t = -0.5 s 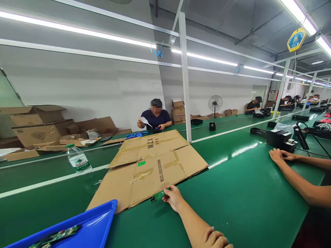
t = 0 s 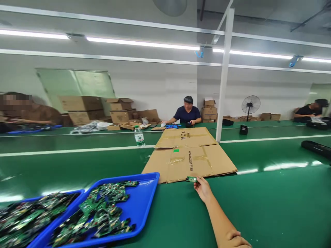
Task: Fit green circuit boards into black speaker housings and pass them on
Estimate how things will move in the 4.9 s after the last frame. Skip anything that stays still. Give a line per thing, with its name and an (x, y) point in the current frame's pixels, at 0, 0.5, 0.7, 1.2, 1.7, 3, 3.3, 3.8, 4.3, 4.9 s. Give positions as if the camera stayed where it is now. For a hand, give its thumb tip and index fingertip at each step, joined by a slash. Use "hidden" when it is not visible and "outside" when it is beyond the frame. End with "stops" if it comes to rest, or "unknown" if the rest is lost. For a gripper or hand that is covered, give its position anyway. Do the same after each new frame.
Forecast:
green circuit board: (192, 179) (194, 180) (198, 179) (196, 190) (196, 190) (179, 186) (182, 183) (173, 186) (179, 190) (188, 190)
black speaker housing: (188, 125) (188, 125) (188, 125) (188, 125) (188, 125) (210, 192) (225, 227) stops
right hand: (198, 175)/(196, 178) (198, 177)/(199, 179) (201, 175)/(203, 178) (196, 177)/(194, 186) (201, 176)/(200, 177) (211, 203)/(212, 203) (210, 243)/(211, 235) (184, 216)/(180, 220) (189, 198)/(189, 200) (194, 195)/(194, 203)

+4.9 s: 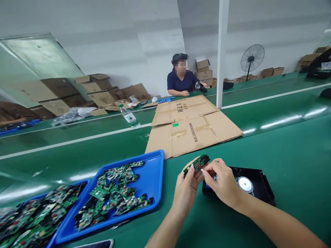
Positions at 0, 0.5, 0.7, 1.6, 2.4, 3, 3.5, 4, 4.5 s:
green circuit board: (197, 165) (201, 168) (203, 166) (204, 178) (224, 177) (220, 173) (223, 177) (224, 179) (224, 179)
left hand: (194, 165)/(199, 157) (200, 173)/(202, 158) (196, 174)/(204, 160) (207, 188)/(211, 174) (229, 180)/(227, 173) (224, 176)/(223, 167) (224, 179)/(226, 169) (225, 181)/(233, 179) (223, 179)/(232, 180)
right hand: (205, 170)/(206, 177) (209, 168)/(208, 175) (209, 169)/(207, 177) (238, 172)/(232, 174) (236, 175)/(232, 173) (234, 173)/(231, 176) (229, 181)/(232, 190) (228, 182)/(232, 189) (229, 182)/(228, 184)

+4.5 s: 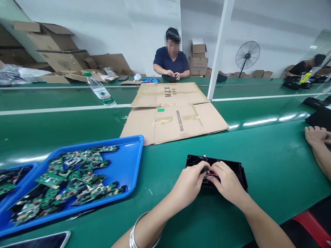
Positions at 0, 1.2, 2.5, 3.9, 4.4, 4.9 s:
black speaker housing: (216, 174) (216, 174) (216, 174) (217, 174) (239, 161) (259, 149)
left hand: (205, 171)/(213, 172) (203, 169)/(206, 164) (206, 171)/(212, 172) (202, 159)/(202, 172) (140, 149)/(139, 145) (116, 161)/(107, 160)
right hand: (209, 174)/(208, 175) (211, 172)/(210, 177) (209, 174)/(212, 177) (215, 189)/(208, 163) unknown

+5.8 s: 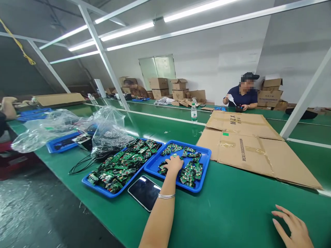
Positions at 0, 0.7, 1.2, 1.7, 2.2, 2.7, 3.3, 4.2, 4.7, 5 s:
green circuit board: hidden (257, 196) (260, 204) (260, 204) (259, 202) (262, 209) (248, 168) (249, 154) (262, 203) (264, 199)
black speaker housing: (239, 109) (239, 109) (239, 109) (239, 109) (239, 109) (239, 109) (239, 109) (249, 151) (311, 244) (321, 247)
left hand: (182, 159)/(178, 158) (258, 198)/(264, 196) (259, 202)/(261, 201) (262, 204)/(262, 194) (262, 204)/(255, 186) (264, 208)/(262, 200) (251, 163)/(248, 166) (251, 150)/(249, 154) (270, 197)/(267, 197) (271, 194)/(266, 201)
right hand: (273, 222)/(273, 216) (277, 213)/(270, 208) (268, 220)/(264, 215) (268, 220)/(265, 216) (270, 221)/(266, 213) (265, 225)/(261, 220) (274, 204)/(270, 202) (279, 204)/(275, 197) (276, 228)/(270, 212) (290, 227)/(281, 223)

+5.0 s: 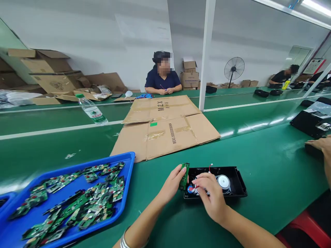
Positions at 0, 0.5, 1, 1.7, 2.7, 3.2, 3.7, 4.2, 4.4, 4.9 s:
green circuit board: (184, 176) (190, 175) (183, 183) (185, 173) (191, 174) (197, 179) (198, 182) (199, 182) (199, 183) (190, 184)
left hand: (188, 169)/(187, 176) (191, 174)/(191, 179) (194, 181)/(189, 175) (188, 175)/(191, 166) (194, 176)/(194, 167) (198, 184)/(203, 174) (198, 185)/(204, 175) (200, 186)/(205, 177) (200, 186)/(205, 177) (191, 192)/(194, 174)
right hand: (198, 186)/(194, 188) (202, 180)/(197, 179) (200, 185)/(199, 188) (203, 180)/(201, 184) (204, 180)/(199, 182) (201, 183)/(200, 192) (202, 183)/(201, 193) (203, 183)/(200, 192) (204, 184)/(200, 191) (211, 181)/(207, 181)

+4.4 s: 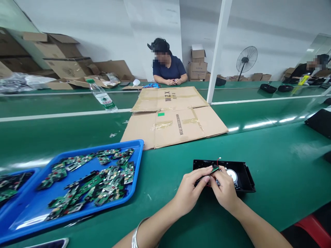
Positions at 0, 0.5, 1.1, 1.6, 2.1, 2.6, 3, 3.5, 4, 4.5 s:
green circuit board: (208, 174) (200, 175) (207, 177) (205, 176) (205, 177) (206, 177) (204, 174) (203, 173) (202, 170) (201, 173)
left hand: (209, 177)/(214, 170) (201, 183)/(204, 166) (212, 181)/(208, 173) (208, 178)/(209, 171) (209, 179)/(212, 172) (209, 178)/(213, 172) (207, 174)/(211, 171) (206, 174)/(209, 170) (206, 170)/(203, 166) (207, 174)/(206, 170)
right hand: (213, 176)/(208, 182) (221, 174)/(216, 174) (223, 167)/(221, 172) (215, 177)/(215, 182) (212, 176)/(213, 182) (212, 175)/(211, 181) (211, 175)/(211, 173) (211, 174)/(207, 173) (213, 172)/(213, 178) (212, 175)/(210, 180)

